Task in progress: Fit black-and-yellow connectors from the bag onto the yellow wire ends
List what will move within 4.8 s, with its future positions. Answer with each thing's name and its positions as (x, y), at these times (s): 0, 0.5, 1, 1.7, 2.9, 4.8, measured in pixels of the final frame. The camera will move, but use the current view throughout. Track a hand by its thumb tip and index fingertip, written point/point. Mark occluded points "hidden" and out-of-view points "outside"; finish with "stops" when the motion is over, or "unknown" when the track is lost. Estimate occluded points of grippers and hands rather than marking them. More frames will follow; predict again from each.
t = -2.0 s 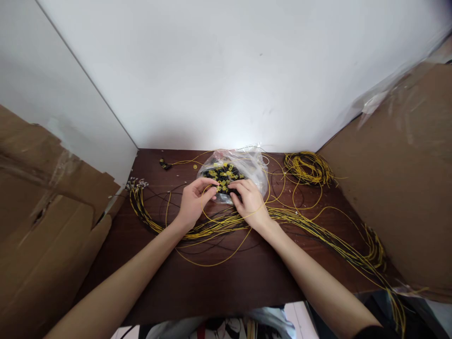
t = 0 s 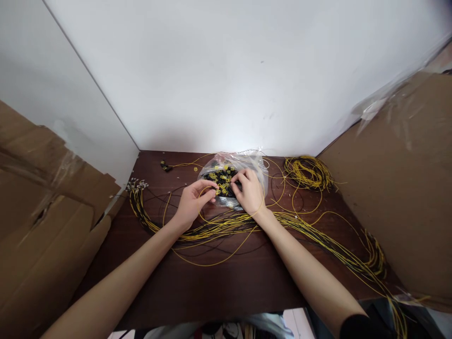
single yellow wire: (246, 218) (246, 223) (246, 224) (245, 224) (247, 226) (296, 151)
black-and-yellow connector: (217, 189) (217, 189) (218, 189) (217, 191) (215, 191) (165, 166)
left hand: (218, 191)/(219, 188) (218, 191)/(216, 187) (218, 191)/(215, 187) (219, 193)/(216, 189) (217, 192)/(214, 193) (163, 161)/(160, 158)
right hand: (235, 183)/(232, 182) (224, 189)/(221, 190) (225, 191)/(221, 192) (223, 192)/(220, 190) (219, 195)/(218, 194) (383, 169)/(394, 152)

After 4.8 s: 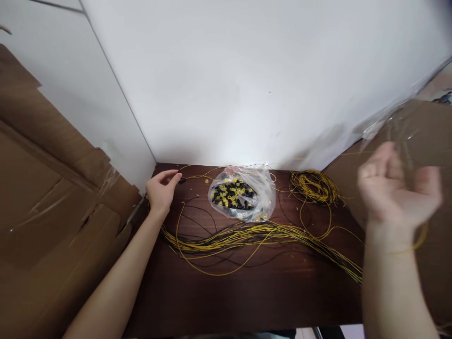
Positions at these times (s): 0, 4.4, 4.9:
single yellow wire: (304, 168) (275, 178) (275, 178)
left hand: (181, 173)/(178, 171) (189, 199)/(189, 201) (189, 198)/(189, 202)

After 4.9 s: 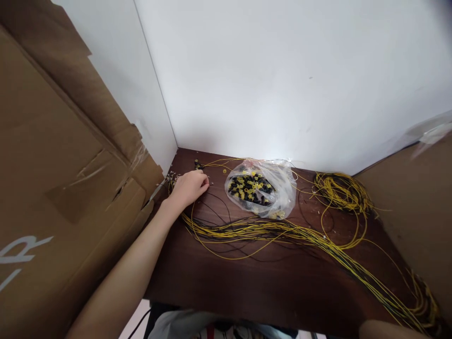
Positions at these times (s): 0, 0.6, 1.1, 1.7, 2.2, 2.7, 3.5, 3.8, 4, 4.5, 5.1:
single black wire: hidden (229, 202) (249, 200) (289, 189) (272, 192) (270, 191) (252, 201) (263, 194) (279, 186) (281, 187) (263, 212)
left hand: (206, 184)/(206, 187) (219, 177)/(218, 178) (243, 200)/(245, 199) (245, 197)/(245, 205) (239, 187)/(238, 178) (240, 193)/(238, 196) (247, 199)/(246, 198) (234, 178)/(234, 180) (233, 179)/(233, 179) (240, 195)/(243, 196) (242, 199)/(245, 200)

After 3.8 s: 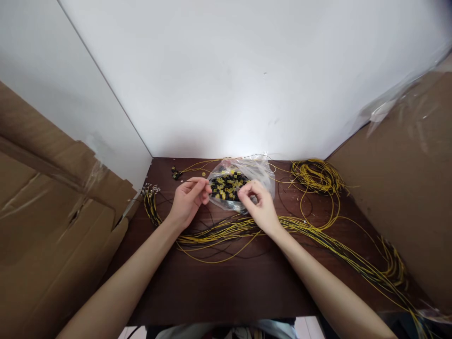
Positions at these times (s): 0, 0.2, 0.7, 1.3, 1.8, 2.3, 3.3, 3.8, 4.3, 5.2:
single black wire: (239, 193) (253, 183) (256, 184) (244, 211) (243, 212) (243, 213) (242, 212) (237, 211) stops
black-and-yellow connector: hidden hidden hidden hidden hidden (250, 188) (240, 188) (237, 191) (229, 196) (229, 196)
left hand: (207, 183)/(209, 184) (208, 183)/(209, 183) (219, 198)/(222, 198) (222, 201)/(225, 201) (221, 203)/(226, 203) (222, 203)/(226, 203) (221, 201)/(226, 199) (218, 190)/(226, 190) (227, 201)/(228, 195) (226, 198)/(227, 193)
right hand: (240, 193)/(240, 197) (260, 179)/(259, 182) (259, 179)/(258, 179) (242, 196)/(238, 197) (244, 196)/(239, 198) (252, 189)/(248, 189) (243, 190)/(240, 190) (239, 192)/(240, 189) (232, 199)/(232, 198) (233, 198)/(233, 202)

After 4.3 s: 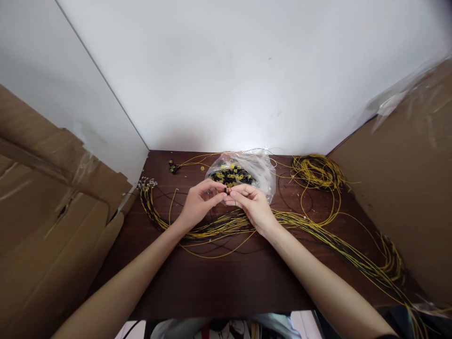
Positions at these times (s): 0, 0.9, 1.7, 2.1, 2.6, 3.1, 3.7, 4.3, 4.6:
right hand: (231, 193)/(231, 192) (233, 193)/(232, 197) (236, 198)/(234, 202) (233, 200)/(233, 204) (234, 201)/(234, 203) (232, 199)/(232, 202) (231, 198)/(231, 201) (231, 196)/(233, 193) (230, 195)/(235, 194)

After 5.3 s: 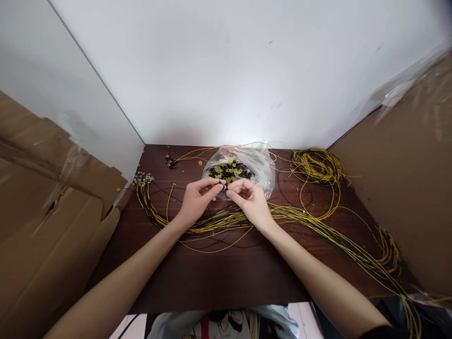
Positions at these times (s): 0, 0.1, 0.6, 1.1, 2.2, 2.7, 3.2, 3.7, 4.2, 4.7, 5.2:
single black wire: (232, 202) (232, 201) (231, 192) (235, 186) (243, 182) (245, 181) (212, 178) (213, 195) (213, 195) (213, 194) (216, 198)
left hand: (223, 186)/(225, 184) (224, 188)/(227, 186) (229, 192)/(231, 198) (230, 194)/(233, 198) (230, 195)/(234, 197) (231, 196)/(235, 198) (223, 184)/(226, 184) (220, 182)/(223, 183) (220, 182)/(223, 182) (221, 184)/(224, 181) (225, 186)/(224, 182)
right hand: (227, 192)/(229, 190) (226, 192)/(228, 191) (232, 186)/(231, 188) (237, 181)/(236, 183) (260, 168)/(260, 170) (266, 165)/(266, 167) (251, 174)/(250, 172) (240, 187)/(230, 185) (241, 186)/(234, 184) (240, 185)/(233, 182) (229, 190)/(228, 190)

